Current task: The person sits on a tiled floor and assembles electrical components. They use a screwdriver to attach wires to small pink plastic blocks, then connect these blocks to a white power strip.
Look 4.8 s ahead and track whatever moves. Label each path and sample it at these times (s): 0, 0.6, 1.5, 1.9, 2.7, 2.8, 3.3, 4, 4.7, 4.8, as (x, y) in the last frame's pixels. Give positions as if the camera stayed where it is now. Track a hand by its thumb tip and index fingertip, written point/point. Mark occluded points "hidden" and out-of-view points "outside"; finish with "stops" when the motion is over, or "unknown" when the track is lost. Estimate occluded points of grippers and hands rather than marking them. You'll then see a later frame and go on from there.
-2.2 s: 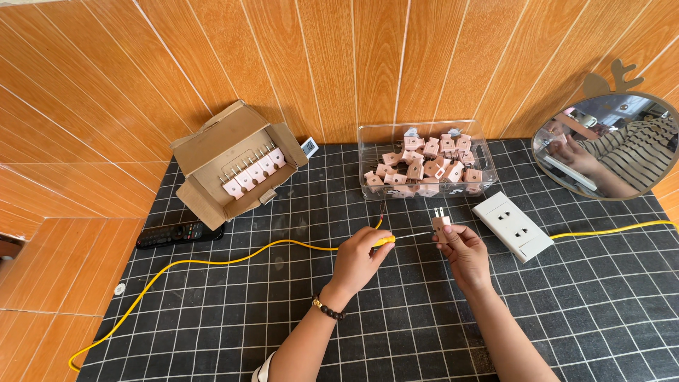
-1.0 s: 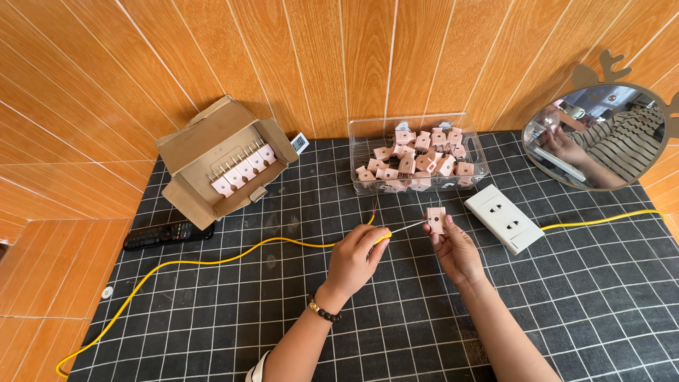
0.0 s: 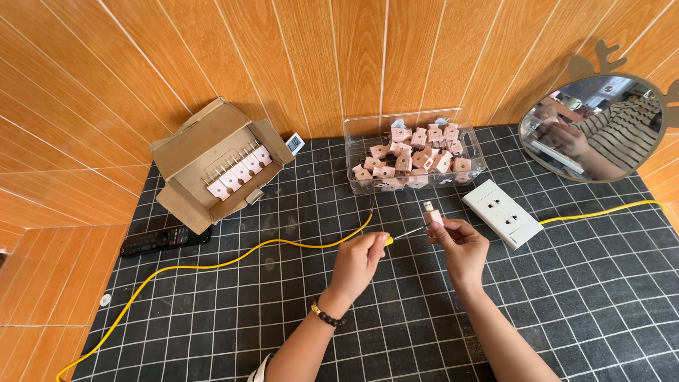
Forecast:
right hand: (432, 224)/(437, 223) (434, 222)/(438, 223) (427, 222)/(431, 223) (429, 222)/(432, 224) (423, 228)/(431, 226) (425, 227)/(431, 226) (426, 230)/(433, 226) (424, 229)/(428, 217) (428, 223)/(431, 210) (427, 223)/(429, 211)

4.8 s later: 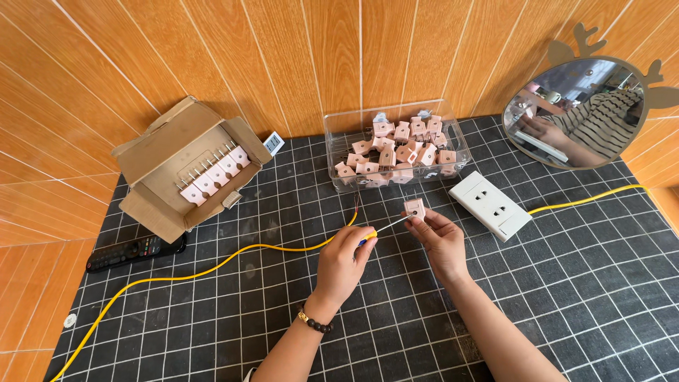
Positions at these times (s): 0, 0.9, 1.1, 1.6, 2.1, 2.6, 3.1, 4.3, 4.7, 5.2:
pink plug body: (415, 209) (421, 213) (416, 216) (416, 214) (414, 213) (412, 214) (419, 212) (421, 212) (434, 205) (423, 207)
left hand: (375, 240)/(373, 230) (373, 240)/(378, 227) (363, 234)/(366, 234) (375, 239)/(373, 219) (369, 240)/(375, 227) (370, 236)/(372, 227) (366, 231)/(369, 231) (355, 226)/(355, 214) (358, 230)/(357, 215) (359, 240)/(354, 219)
right hand: (412, 219)/(414, 206) (416, 224)/(426, 213) (411, 227)/(420, 216) (411, 227)/(421, 216) (413, 225)/(422, 212) (409, 224)/(418, 210) (424, 214)/(423, 211) (428, 215)/(419, 214) (445, 204)/(439, 204) (424, 213)/(419, 206)

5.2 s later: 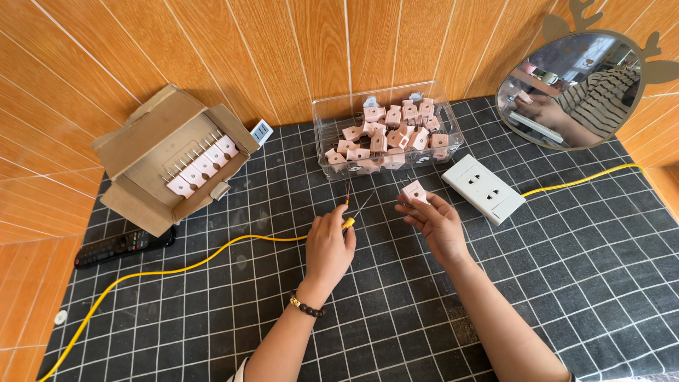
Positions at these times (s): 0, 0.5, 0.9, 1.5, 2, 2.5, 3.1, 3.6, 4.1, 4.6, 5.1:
pink plug body: (415, 193) (401, 213) (381, 225) (381, 233) (399, 209) (397, 208) (394, 212) (390, 226) (421, 212) (434, 207) (437, 200)
pink plug cover half: hidden hidden hidden (377, 233) (359, 219) (362, 222) (355, 219) (378, 235) (424, 217) (434, 217) (444, 218)
left hand: (350, 229)/(345, 208) (363, 227)/(362, 212) (382, 243)/(380, 216) (382, 246)/(375, 218) (371, 235)/(353, 208) (370, 236)/(357, 209) (361, 232)/(353, 206) (387, 251)/(372, 221) (376, 240)/(363, 209) (371, 235)/(364, 210) (361, 230)/(360, 219)
right hand: (416, 200)/(411, 193) (395, 217)/(391, 209) (370, 229)/(364, 223) (387, 218)/(367, 220) (391, 218)/(400, 197) (393, 218)/(400, 196) (394, 215)/(389, 201) (383, 226)/(373, 224) (409, 221)/(415, 214) (432, 216)/(440, 210) (393, 229)/(389, 205)

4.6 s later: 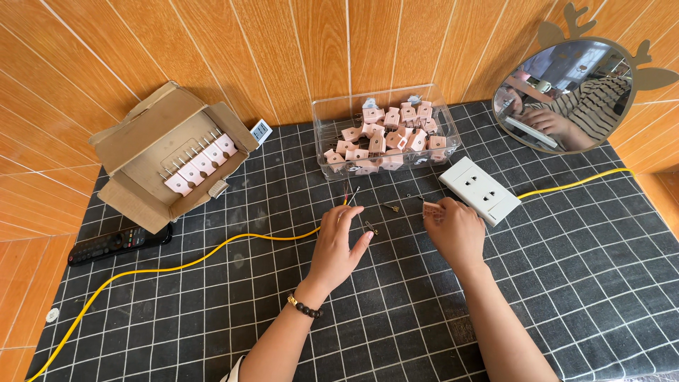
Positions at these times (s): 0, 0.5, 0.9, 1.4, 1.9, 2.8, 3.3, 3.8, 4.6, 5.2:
yellow-handled screwdriver: (347, 206) (347, 206) (347, 206) (341, 210) (345, 221) (353, 218) (352, 217) (353, 220) (355, 222) (359, 221)
small metal plug prong: (393, 208) hidden hidden hidden (399, 210) (409, 201) (409, 201) (412, 199) (411, 208) (411, 210)
left hand: (370, 234)/(363, 208) (360, 228)/(359, 217) (349, 228)/(349, 222) (336, 232)/(339, 217) (332, 214)/(338, 202) (357, 219)/(353, 213) (355, 218)/(351, 213) (355, 218)/(354, 216) (360, 225)/(358, 219) (356, 222)/(361, 206)
right hand: (430, 216)/(437, 210) (391, 228)/(388, 204) (384, 236)/(379, 223) (399, 223)/(394, 212) (402, 212)/(397, 200) (417, 201)/(410, 191) (420, 198)/(414, 194) (420, 201)/(415, 192) (420, 201)/(414, 197) (412, 202)/(412, 199)

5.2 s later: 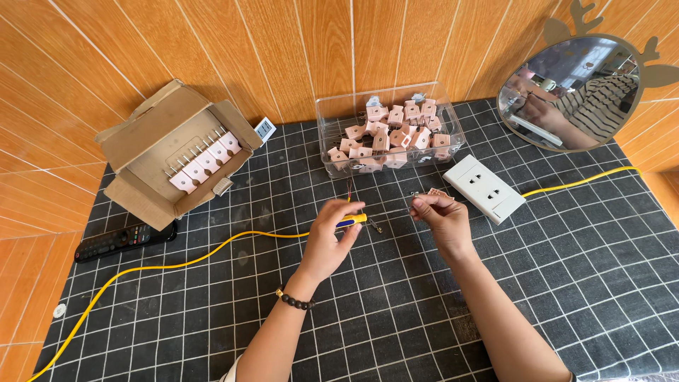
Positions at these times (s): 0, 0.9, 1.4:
left hand: (358, 220)/(363, 205) (360, 218)/(364, 213) (362, 221)/(365, 219)

